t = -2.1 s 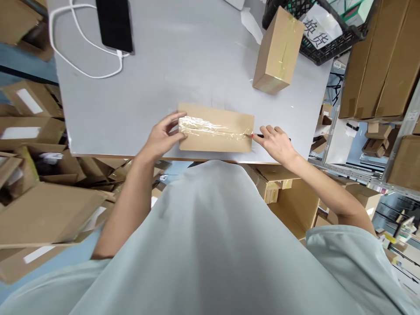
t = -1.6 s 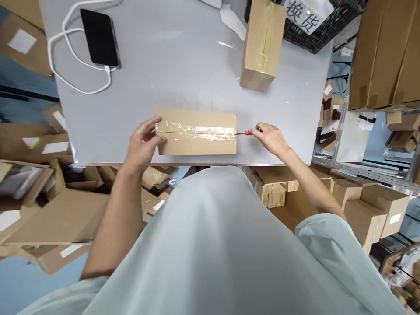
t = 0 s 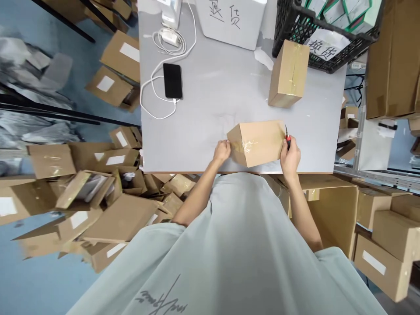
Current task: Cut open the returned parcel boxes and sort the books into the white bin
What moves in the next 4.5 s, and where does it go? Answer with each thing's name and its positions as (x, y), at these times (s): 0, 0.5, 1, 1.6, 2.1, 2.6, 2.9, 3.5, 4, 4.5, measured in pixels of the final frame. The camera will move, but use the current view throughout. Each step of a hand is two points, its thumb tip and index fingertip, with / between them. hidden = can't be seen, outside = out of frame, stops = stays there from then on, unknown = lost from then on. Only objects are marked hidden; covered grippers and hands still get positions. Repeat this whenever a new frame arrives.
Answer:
taped brown cardboard box: (257, 144) (246, 147) (245, 147) (242, 147) stops
red and black utility knife: (288, 142) (279, 147) (233, 163) (229, 158) (228, 158) (228, 158) (228, 153) (228, 156) (274, 162) (272, 163)
left hand: (230, 141)/(231, 142) (224, 139)/(225, 131) (226, 139)/(226, 131) (225, 139)/(224, 132) (224, 139)/(224, 132) (224, 139)/(223, 133) (224, 139)/(223, 133) (223, 143)/(223, 138) (221, 142)/(223, 136) (220, 129)/(221, 123)
right hand: (286, 141)/(284, 137) (276, 147)/(279, 139) (229, 167)/(230, 152) (228, 162)/(228, 147) (228, 165)/(230, 150) (230, 167)/(229, 151) (231, 168)/(230, 149) (234, 178)/(231, 160) (268, 162)/(276, 153) (268, 155)/(270, 163)

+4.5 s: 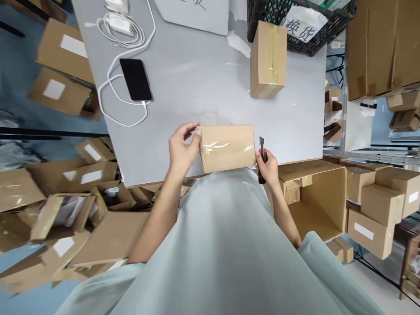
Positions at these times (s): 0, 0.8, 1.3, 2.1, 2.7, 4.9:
taped brown cardboard box: (227, 148) (227, 149) (229, 146) (225, 147) (225, 146) (245, 143)
red and black utility knife: (262, 159) (261, 153) (263, 153) (258, 154) (256, 161) (276, 136)
left hand: (201, 131)/(201, 124) (248, 133)/(252, 126) (250, 131)/(256, 125) stops
right hand: (257, 152)/(260, 159) (254, 154)/(257, 157) (261, 154)/(259, 143) (257, 157)/(258, 145) (260, 165)/(257, 162) (270, 139)/(273, 138)

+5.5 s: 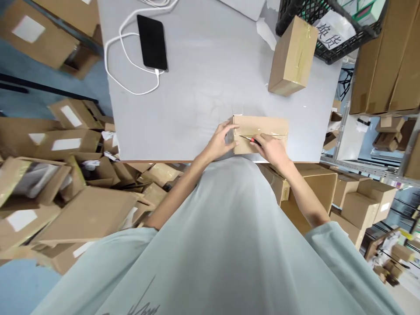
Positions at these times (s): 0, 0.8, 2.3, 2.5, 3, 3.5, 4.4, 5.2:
taped brown cardboard box: (260, 135) (258, 134) (250, 134) (245, 133) (244, 131) (253, 130) (251, 130) (250, 133)
red and black utility knife: (254, 141) (262, 135) (280, 144) (273, 143) (282, 138) (285, 131) (240, 137) (232, 138)
left hand: (240, 143)/(238, 127) (237, 143)/(239, 126) (230, 140)/(223, 125) (225, 140)/(216, 126) (210, 138)/(201, 124) (229, 130)/(225, 116) (230, 114)/(233, 107) (230, 119)/(233, 114)
right hand: (252, 141)/(253, 141) (253, 134)/(249, 136) (278, 132)/(278, 139) (273, 132)/(272, 138) (281, 130)/(277, 136) (282, 129)/(279, 127) (237, 139)/(235, 133) (233, 143)/(234, 143)

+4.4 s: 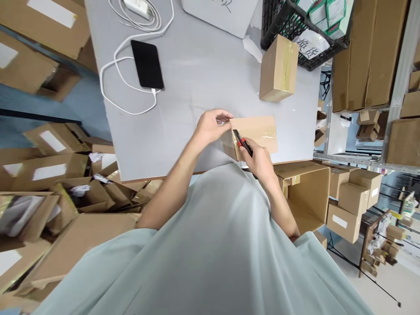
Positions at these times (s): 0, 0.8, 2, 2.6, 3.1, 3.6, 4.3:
red and black utility knife: (244, 144) (237, 147) (238, 145) (235, 148) (238, 151) (254, 164) (249, 158)
left hand: (232, 125)/(234, 119) (232, 129)/(234, 124) (231, 127)/(232, 122) (231, 127)/(234, 123) (233, 130)/(235, 128) (236, 130)/(229, 121) (240, 149)/(230, 124)
right hand: (242, 147)/(238, 142) (239, 151)/(238, 151) (237, 148)/(237, 146) (239, 155)/(238, 154) (242, 159)/(239, 160) (256, 167)/(253, 166) (251, 163)/(246, 151)

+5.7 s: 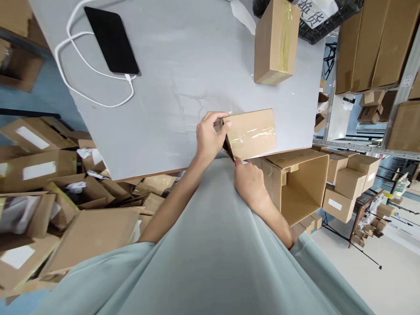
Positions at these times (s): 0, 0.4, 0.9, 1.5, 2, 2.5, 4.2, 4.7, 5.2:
taped brown cardboard box: (250, 134) (250, 133) (251, 131) (247, 132) (246, 132) (243, 131) (231, 133) (214, 135) (242, 127)
red and black utility knife: (233, 157) (266, 155) (294, 143) (291, 131) (289, 130) (288, 124) (300, 137) stops
left hand: (233, 122)/(231, 117) (233, 120)/(228, 112) (272, 117)/(271, 102) (267, 114)/(269, 104) (266, 114)/(269, 107) (265, 114)/(267, 107) (216, 134)/(204, 134) unknown
right hand: (242, 168)/(238, 163) (261, 158)/(258, 153) (284, 145)/(277, 145) (279, 136)/(272, 134) (277, 134)/(271, 131) (279, 131)/(270, 131) (261, 127)/(256, 129) (253, 124)/(245, 131) (277, 127)/(269, 130)

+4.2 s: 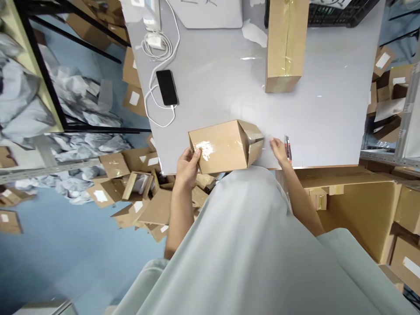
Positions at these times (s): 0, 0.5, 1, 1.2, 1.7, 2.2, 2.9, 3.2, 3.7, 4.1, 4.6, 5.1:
taped brown cardboard box: (224, 146) (208, 148) (238, 140) (237, 138) (235, 137) (240, 136) (237, 141) (237, 142) (237, 143) (240, 143) (240, 145) (240, 150)
right hand: (271, 138)/(268, 140) (251, 136)/(244, 143) (274, 140)/(271, 142) (270, 137)/(269, 140) (267, 112)/(275, 111) (263, 98)/(266, 109) (245, 151)/(242, 152) (254, 154)/(251, 151) (281, 150)/(276, 146) (270, 152)/(272, 146) (259, 159)/(259, 147) (257, 157)/(257, 148)

